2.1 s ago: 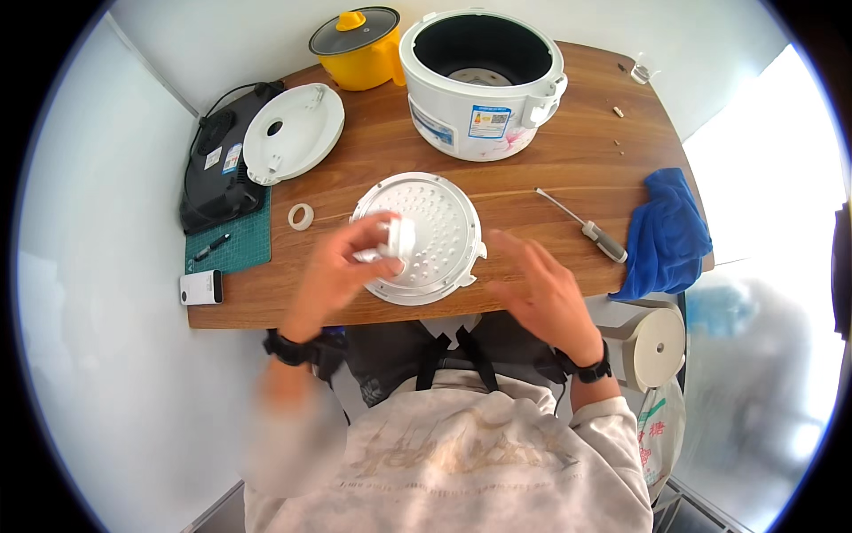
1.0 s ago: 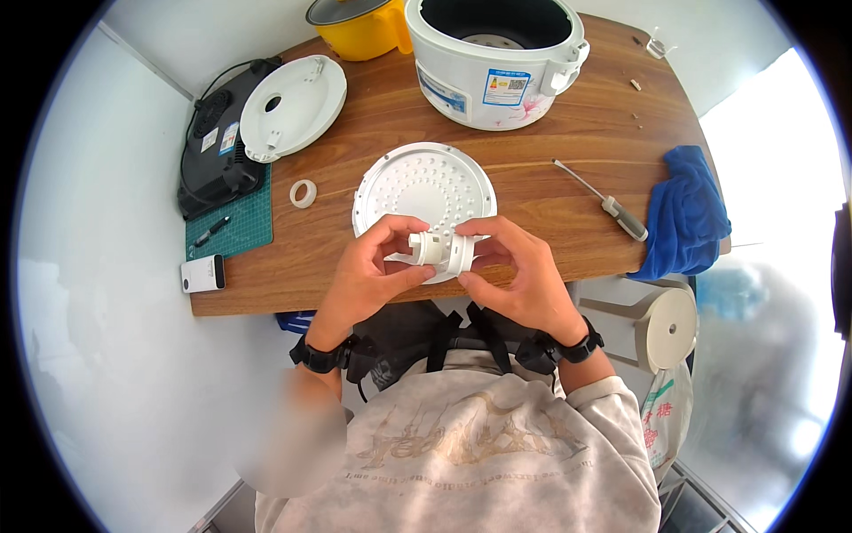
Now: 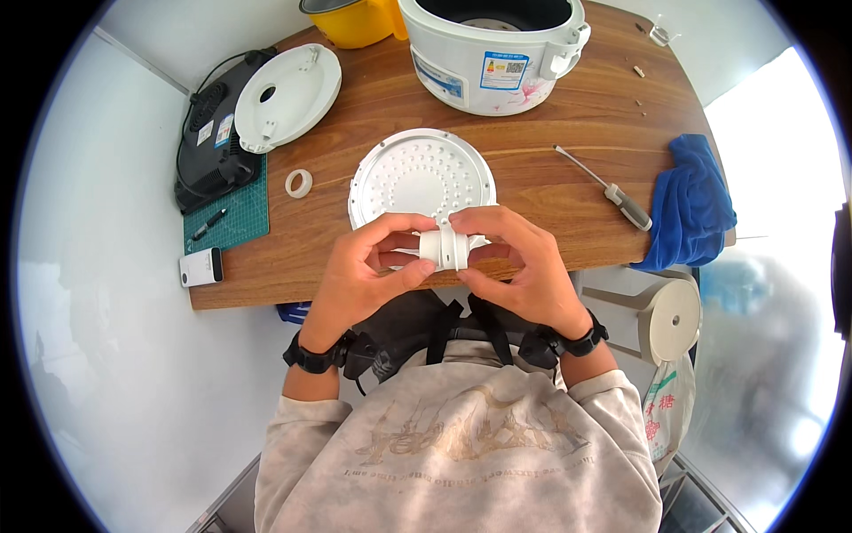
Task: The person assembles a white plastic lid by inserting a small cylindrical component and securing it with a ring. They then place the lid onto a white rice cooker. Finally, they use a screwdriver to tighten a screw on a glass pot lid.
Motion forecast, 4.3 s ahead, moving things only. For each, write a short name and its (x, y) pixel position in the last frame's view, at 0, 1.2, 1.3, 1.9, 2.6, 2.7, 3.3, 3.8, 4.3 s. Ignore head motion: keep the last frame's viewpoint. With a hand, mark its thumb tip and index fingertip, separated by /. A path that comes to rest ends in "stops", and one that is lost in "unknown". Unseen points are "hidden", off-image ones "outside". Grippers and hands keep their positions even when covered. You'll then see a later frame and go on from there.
left hand: (431, 270)/(430, 226) (441, 266)/(442, 231) (441, 267)/(442, 232) (456, 279)/(449, 230) (450, 278)/(454, 229) (446, 278)/(456, 227) (445, 278)/(450, 218) stops
right hand: (465, 274)/(456, 226) (473, 274)/(465, 232) (472, 275)/(462, 232) (475, 272)/(468, 226) (487, 237)/(485, 204) (475, 255)/(473, 217) (483, 269)/(472, 233) (483, 269)/(468, 248) (474, 274)/(472, 247)

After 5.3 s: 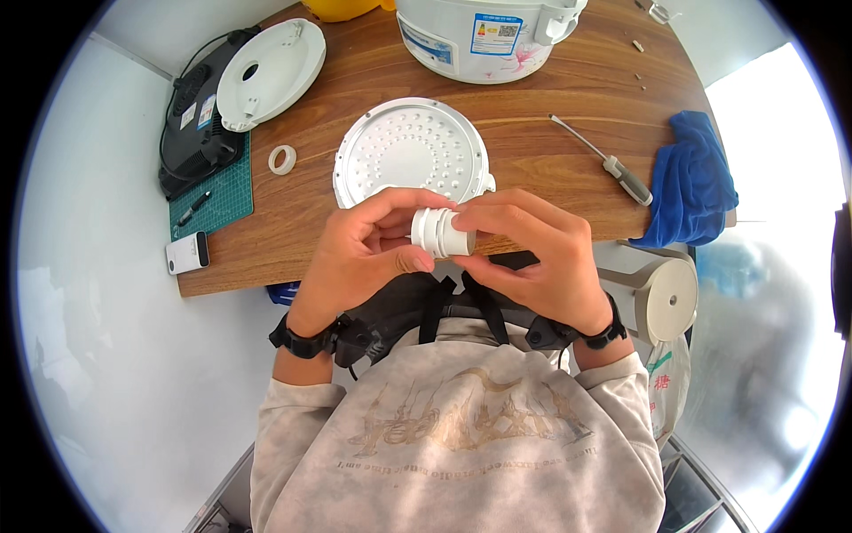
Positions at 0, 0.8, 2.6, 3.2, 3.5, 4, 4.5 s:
small white cylindrical steam valve: (442, 233) (444, 235) (444, 226) (442, 235) (441, 239) (456, 245) (454, 246)
left hand: (439, 264)/(440, 199) (443, 272)/(444, 200) (447, 261)/(441, 191) (443, 279)/(438, 199) (442, 281)/(446, 207) (452, 298)/(452, 202) (455, 289)/(450, 213)
right hand: (467, 256)/(462, 224) (472, 265)/(464, 250) (470, 250)/(461, 217) (471, 258)/(460, 240) (476, 261)/(461, 244) (473, 274)/(476, 229) (462, 270)/(475, 220)

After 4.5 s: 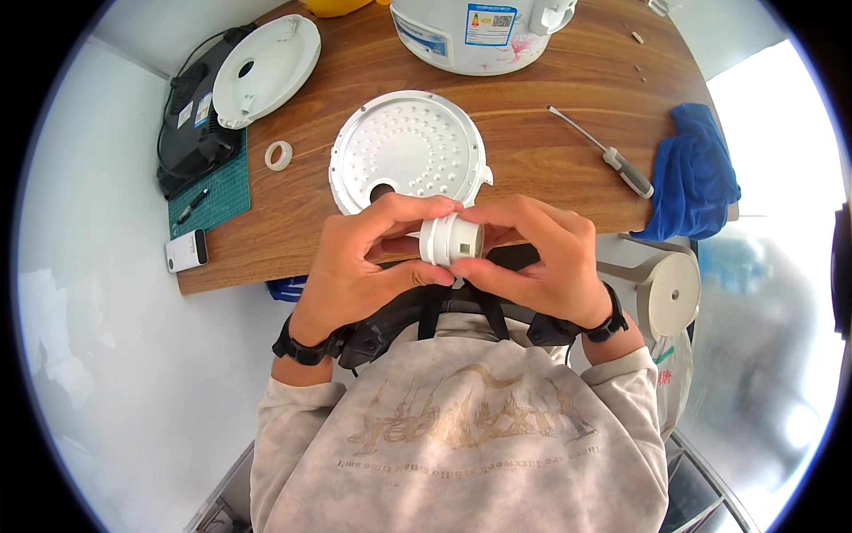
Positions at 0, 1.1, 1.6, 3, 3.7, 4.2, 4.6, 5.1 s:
small white cylindrical steam valve: (450, 240) (290, 215) (315, 215) (500, 200) (516, 196) (531, 189) (540, 208) (556, 213)
white plastic rice cooker lid: (266, 69) (266, 69) (266, 69) (266, 69) (266, 69) (266, 69) (271, 57) (239, 75)
left hand: (451, 283)/(446, 206) (298, 230)/(282, 202) (319, 227)/(308, 202) (292, 166)/(280, 154) (270, 155)/(271, 160) (242, 122)/(243, 126) (243, 102)/(256, 102) (239, 132)/(233, 115)
right hand: (459, 263)/(471, 213) (469, 241)/(465, 216) (468, 236)/(464, 212) (499, 218)/(503, 173) (521, 205)/(522, 167) (525, 220)/(530, 161) (533, 232)/(536, 185) (550, 230)/(557, 188)

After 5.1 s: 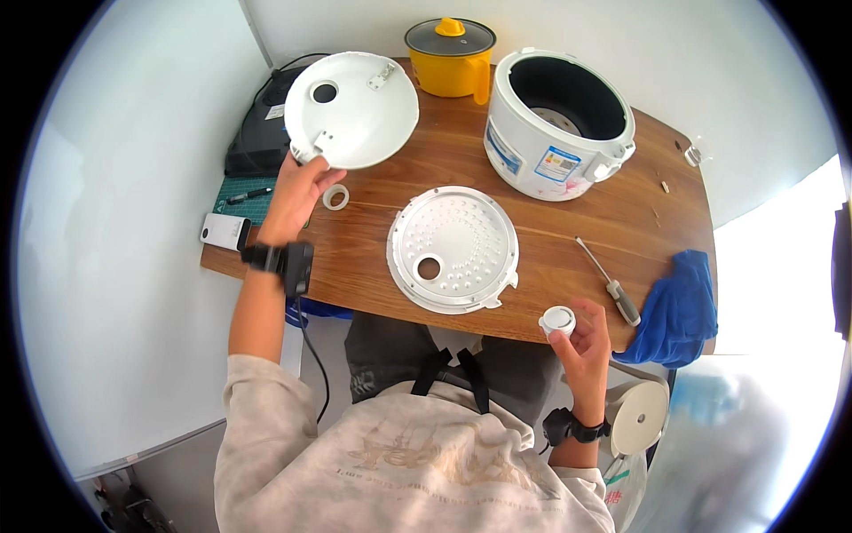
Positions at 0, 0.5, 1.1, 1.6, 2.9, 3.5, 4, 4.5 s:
small white cylindrical steam valve: (558, 321) (483, 231) (497, 266) (505, 287) (471, 268) (465, 260) (469, 255) (469, 269)
white plastic rice cooker lid: (351, 111) (389, 157) (458, 211) (389, 238) (398, 235) (402, 238) (414, 280) (398, 304)
left hand: (328, 158)/(325, 139) (361, 260)/(332, 199) (405, 299)/(388, 251) (347, 250)/(322, 232) (374, 261)/(373, 246) (365, 250)/(357, 223) (359, 258)/(358, 218) (235, 306)/(366, 228)
right hand: (550, 333)/(564, 302) (458, 263)/(484, 198) (466, 241)/(487, 177) (491, 296)/(493, 260) (459, 302)/(479, 268) (463, 326)/(466, 252) (486, 304)/(479, 242) (483, 274)/(469, 219)

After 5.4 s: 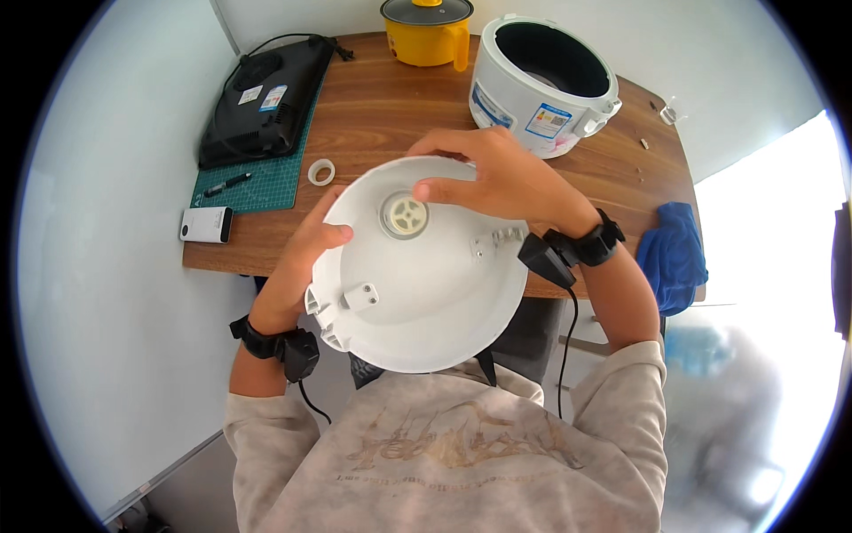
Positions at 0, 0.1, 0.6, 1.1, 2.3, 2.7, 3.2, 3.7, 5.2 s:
small white cylindrical steam valve: (406, 215) (392, 206) (398, 217) (266, 239) (449, 199) (488, 209) (481, 209) (475, 215) (461, 196)
white plastic rice cooker lid: (421, 264) (416, 254) (409, 245) (306, 259) (463, 242) (491, 252) (485, 252) (481, 255) (477, 232)
small translucent white sealing ring: (321, 172) (321, 172) (321, 172) (321, 172) (521, 192) (495, 206) (480, 208) (476, 214) (465, 196)
left hand: (350, 224)/(374, 192) (336, 221)/(361, 186) (348, 268)/(352, 203) (234, 282)/(246, 252) (407, 201)/(424, 184) (452, 208)/(455, 192) (439, 208)/(453, 191) (455, 220)/(448, 201) (458, 191)/(444, 174)
right hand: (418, 197)/(415, 168) (439, 187)/(431, 146) (483, 228)/(471, 177) (410, 181)/(397, 168) (520, 194)/(523, 184) (497, 201)/(504, 196) (488, 233)/(486, 195) (484, 233)/(475, 199) (488, 198)/(507, 156)

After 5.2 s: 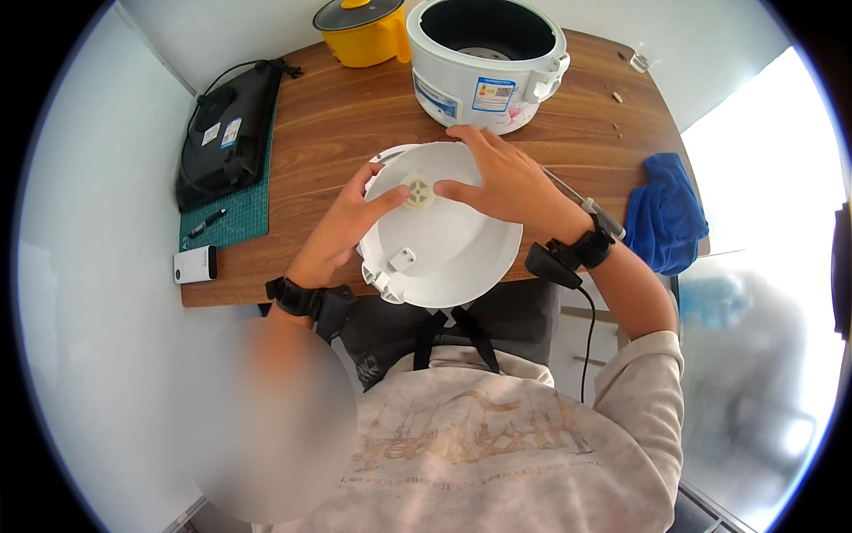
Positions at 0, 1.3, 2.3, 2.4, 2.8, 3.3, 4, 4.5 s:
left hand: (410, 188)/(399, 172) (413, 206)/(397, 175) (404, 194)/(399, 176) (405, 195)/(396, 177) (407, 195)/(396, 177) (403, 191)/(396, 178) stops
right hand: (443, 188)/(457, 140) (436, 206)/(442, 152) (426, 190)/(439, 152) (426, 189)/(438, 152) (430, 190)/(439, 150) (426, 187)/(439, 152) stops

